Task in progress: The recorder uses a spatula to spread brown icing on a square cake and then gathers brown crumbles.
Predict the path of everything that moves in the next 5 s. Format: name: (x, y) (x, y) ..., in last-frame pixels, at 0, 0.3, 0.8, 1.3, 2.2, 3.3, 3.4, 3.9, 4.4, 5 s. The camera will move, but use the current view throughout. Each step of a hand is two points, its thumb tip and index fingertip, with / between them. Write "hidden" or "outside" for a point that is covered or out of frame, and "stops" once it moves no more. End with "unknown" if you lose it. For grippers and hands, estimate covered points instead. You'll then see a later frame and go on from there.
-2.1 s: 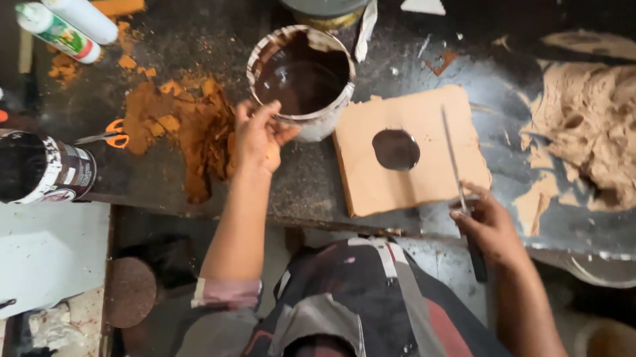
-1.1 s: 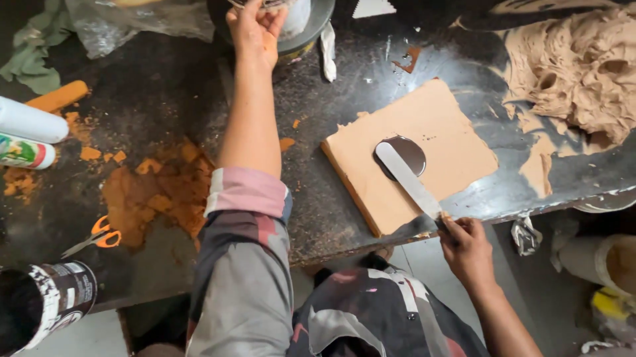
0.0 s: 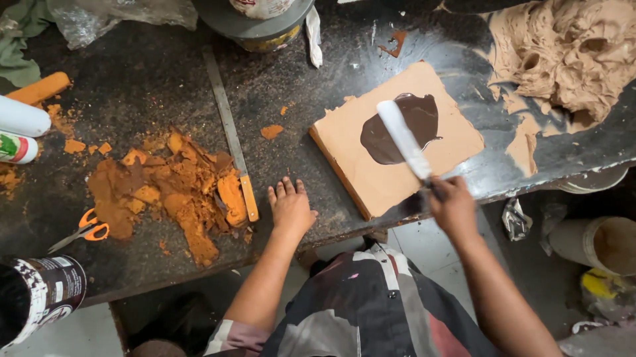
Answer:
metal icing spatula with black handle: (409, 149) (390, 153) (397, 152) (420, 151) (373, 176) (406, 184) (409, 197) (382, 173) (395, 156) (378, 153)
right hand: (429, 192)/(435, 177) (411, 199)/(411, 184) (425, 190)/(422, 176) (445, 192)/(447, 176) (403, 216)/(401, 199) (445, 218)/(440, 202) (449, 229)/(444, 213) (411, 214)/(408, 198) (424, 196)/(423, 182) (396, 197)/(397, 183)

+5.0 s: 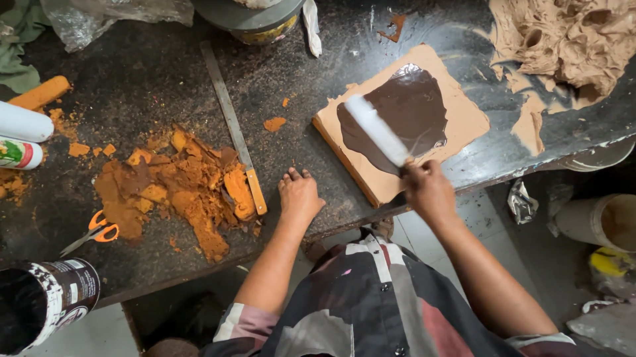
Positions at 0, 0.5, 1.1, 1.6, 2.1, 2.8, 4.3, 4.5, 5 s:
metal icing spatula with black handle: (386, 139) (384, 149) (430, 122) (445, 117) (431, 147) (459, 150) (502, 137) (515, 128) (483, 128)
white tub of chocolate icing: (257, 3) (257, 3) (257, 3) (257, 3) (257, 3) (257, 3) (299, 19) (329, 11) (404, 47)
left hand: (322, 202)/(302, 169) (323, 202)/(303, 169) (324, 204)/(303, 172) (323, 206)/(304, 176) (325, 202)/(305, 170) (322, 201)/(303, 169) outside (288, 10)/outside (364, 63)/(353, 25)
right hand: (406, 182)/(406, 168) (412, 188)/(409, 172) (467, 160)/(463, 144) (473, 151)/(474, 137) (449, 190)/(447, 174) (463, 194)/(470, 180) (523, 172)/(517, 155) (536, 165)/(530, 146) (515, 174)/(508, 151)

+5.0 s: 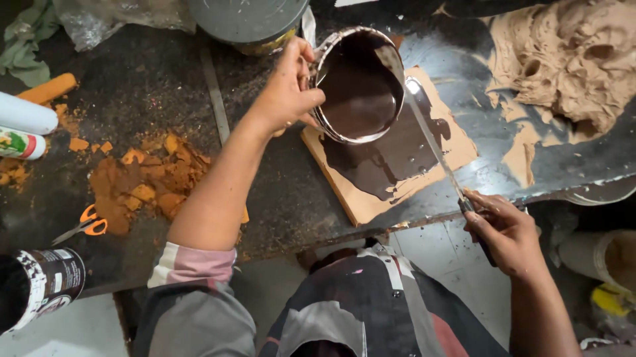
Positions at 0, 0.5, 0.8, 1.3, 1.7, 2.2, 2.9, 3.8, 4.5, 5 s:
metal icing spatula with black handle: (444, 167) (436, 169) (435, 170) (430, 174) (422, 186) (413, 162) (375, 168) (399, 154) (342, 170) (356, 161)
white tub of chocolate icing: (358, 85) (364, 103) (367, 106) (363, 96) (316, 54) (255, 1) (236, 5) (211, 13) stops
left hand: (321, 96)/(312, 59) (333, 111)/(326, 77) (336, 113)/(330, 79) (328, 97)/(319, 64) (268, 64)/(254, 47) outside outside (262, 159)/(258, 149) (296, 190)/(288, 178) (295, 190)/(288, 178)
right hand: (469, 218)/(466, 193) (459, 223)/(460, 199) (458, 222)/(460, 198) (453, 227)/(456, 204) (439, 230)/(446, 213) (425, 207)/(430, 191) (397, 211)/(400, 195) (405, 201)/(410, 188) (364, 212)/(365, 195) (376, 205)/(378, 188)

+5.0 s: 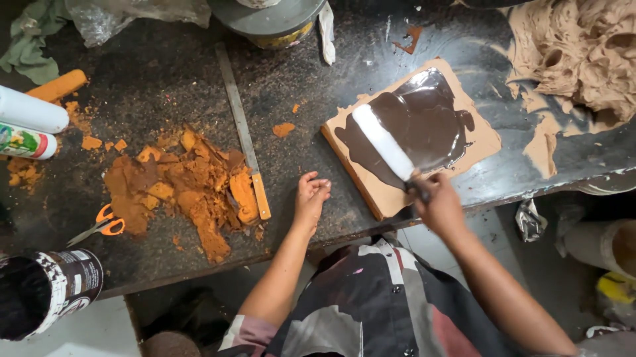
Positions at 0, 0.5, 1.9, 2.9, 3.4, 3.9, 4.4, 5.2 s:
metal icing spatula with black handle: (392, 152) (438, 126) (433, 152) (412, 178) (451, 172) (472, 148) (468, 141) (457, 160)
left hand: (327, 184)/(317, 173) (328, 186)/(315, 175) (319, 192)/(308, 177) (310, 186)/(303, 169) (320, 186)/(311, 170) (329, 187)/(320, 170) stops
right hand: (415, 195)/(415, 177) (456, 170)/(458, 154) (456, 195)/(456, 179) (433, 222)/(436, 207) (480, 210)/(481, 192) (494, 191)/(498, 175) (490, 181)/(491, 165) (482, 202)/(485, 186)

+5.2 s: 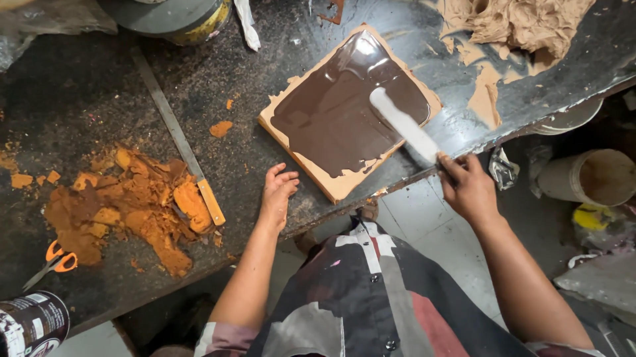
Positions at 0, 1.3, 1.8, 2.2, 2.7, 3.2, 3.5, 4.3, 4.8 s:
metal icing spatula with black handle: (412, 134) (352, 200) (353, 191) (349, 181) (346, 163) (311, 160) (307, 150) (326, 125) (323, 124)
right hand: (443, 173)/(443, 156) (383, 238)/(381, 220) (377, 239)/(377, 222) (372, 226)/(371, 209) (366, 209)/(364, 192) (342, 195)/(341, 178) (337, 184)/(337, 168) (354, 163)/(352, 151) (357, 160)/(354, 146)

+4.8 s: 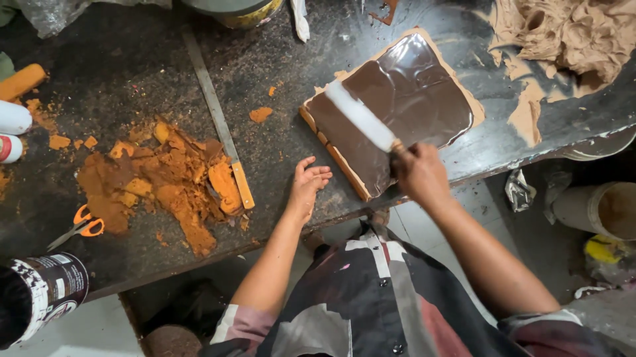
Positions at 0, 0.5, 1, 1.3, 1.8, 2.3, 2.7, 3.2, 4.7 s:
metal icing spatula with black handle: (370, 124) (384, 123) (443, 84) (449, 79) (378, 158) (364, 154) (419, 104) (439, 89) (494, 114)
right hand: (399, 164)/(398, 150) (417, 158)/(416, 141) (458, 126)/(460, 110) (467, 122)/(470, 106) (413, 192)/(408, 175) (397, 191)/(393, 174) (436, 147)/(438, 130) (453, 133)/(456, 117) (508, 160)/(508, 143)

